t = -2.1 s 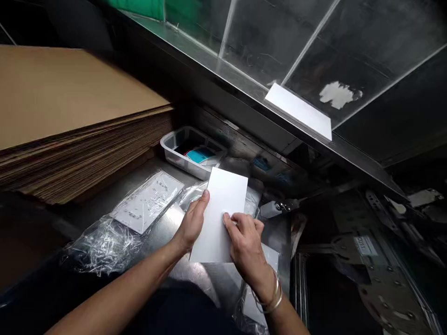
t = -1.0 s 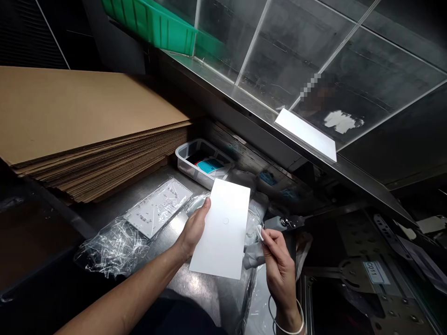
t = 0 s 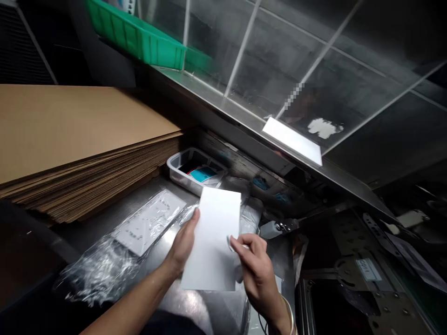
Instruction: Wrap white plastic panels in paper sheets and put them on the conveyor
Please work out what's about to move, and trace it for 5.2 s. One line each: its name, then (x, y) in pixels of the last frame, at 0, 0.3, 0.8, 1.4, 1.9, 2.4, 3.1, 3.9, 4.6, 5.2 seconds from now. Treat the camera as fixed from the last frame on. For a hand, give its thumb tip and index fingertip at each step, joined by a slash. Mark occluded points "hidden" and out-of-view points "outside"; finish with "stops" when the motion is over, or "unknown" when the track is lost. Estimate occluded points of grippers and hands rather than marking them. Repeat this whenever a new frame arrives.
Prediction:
white plastic panel: (213, 239) (199, 250) (206, 257) (198, 274) (203, 263) (208, 254) (234, 267) (217, 255) (219, 264) (213, 260)
small white wiping cloth: (230, 242) (284, 228) (277, 225) (229, 223) (235, 213) hidden hidden hidden hidden hidden
left hand: (198, 214)/(211, 218) (203, 224)/(215, 231) (208, 227)/(219, 231) (201, 239)/(213, 241) (203, 243)/(212, 242) (191, 226)/(192, 219) outside/(230, 256) (202, 235)/(211, 239) (198, 238)/(212, 241) (198, 233)/(213, 236)
right hand: (244, 253)/(230, 236) (289, 231)/(283, 225) (282, 230)/(275, 223) (241, 238)/(226, 228) (245, 221)/(235, 209) (235, 246)/(226, 241) (241, 252)/(225, 254) (235, 252)/(227, 248) (232, 286)/(231, 277) (233, 280)/(229, 273)

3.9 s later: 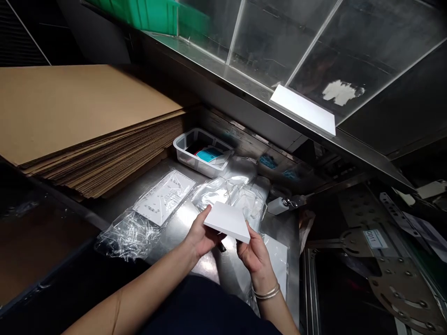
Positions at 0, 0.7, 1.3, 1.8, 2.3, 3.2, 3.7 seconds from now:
white plastic panel: (228, 222) (229, 229) (221, 225) (220, 222) (219, 225) (165, 241) (200, 208)
right hand: (245, 221)/(237, 217) (243, 246)/(241, 240) (243, 240)/(239, 235) (227, 235)/(226, 228) (226, 235)/(225, 229) (210, 206)/(207, 205) (222, 186)/(220, 192)

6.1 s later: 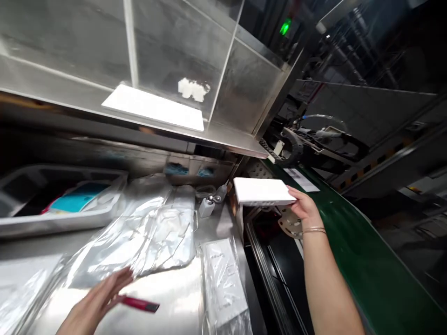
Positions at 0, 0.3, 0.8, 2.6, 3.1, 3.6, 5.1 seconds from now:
white plastic panel: (263, 192) outside outside hidden hidden outside outside
left hand: (119, 266)/(135, 258) (150, 260)/(170, 251) (90, 284)/(114, 264) outside/(151, 279) outside/(151, 278) outside/(141, 287) unknown
right hand: (285, 191)/(283, 185) (199, 227)/(190, 221) (162, 290)/(166, 252) unknown

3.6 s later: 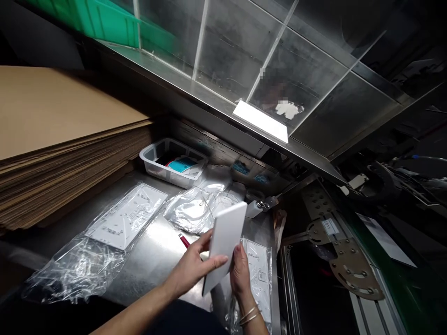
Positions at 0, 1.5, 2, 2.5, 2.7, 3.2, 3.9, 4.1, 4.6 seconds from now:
white plastic panel: (226, 246) (211, 245) (216, 242) (211, 245) (206, 247) (114, 262) (165, 227) (188, 222) (156, 226)
clear plastic bag: hidden hidden hidden hidden hidden (187, 207) (200, 212) (197, 215) (161, 227)
right hand: (235, 249)/(227, 238) (227, 243)/(222, 234) (212, 257)/(210, 243) (209, 261)/(206, 244) (205, 257)/(199, 251) (181, 221)/(182, 219) (201, 195)/(202, 197) (203, 194)/(204, 194) (144, 228)/(129, 231)

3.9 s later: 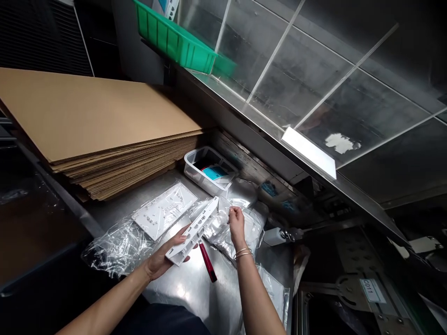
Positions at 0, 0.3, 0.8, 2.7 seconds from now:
white plastic panel: (193, 230) (215, 231) (195, 230) (232, 215)
clear plastic bag: (223, 223) (221, 226) (200, 232) (232, 222)
left hand: (188, 234)/(193, 222) (214, 228)/(217, 224) (180, 223)/(212, 230) (288, 255)/(292, 259)
right hand: (231, 208)/(231, 209) (235, 208)/(235, 208) (211, 238)/(199, 237) outside

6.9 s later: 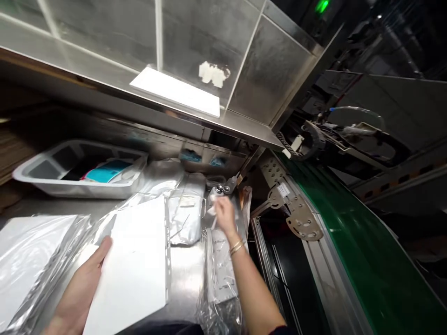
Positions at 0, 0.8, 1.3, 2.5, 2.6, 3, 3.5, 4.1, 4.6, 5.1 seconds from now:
white plastic panel: hidden (129, 247) (115, 259) (98, 276) (95, 280) (84, 277) (86, 276) (95, 262) (131, 249) (143, 268)
small white wiping cloth: (213, 205) (215, 191) (122, 250) (119, 252) (115, 256) (129, 265) (169, 231) (184, 217) hidden hidden
right hand: (214, 203)/(208, 202) (220, 196)/(215, 192) (141, 259)/(117, 249) (145, 263)/(113, 253) (142, 263)/(109, 256) (146, 270)/(123, 267) (168, 235)/(172, 222) (183, 218)/(189, 220) (147, 243)/(127, 251) (169, 239)/(168, 255)

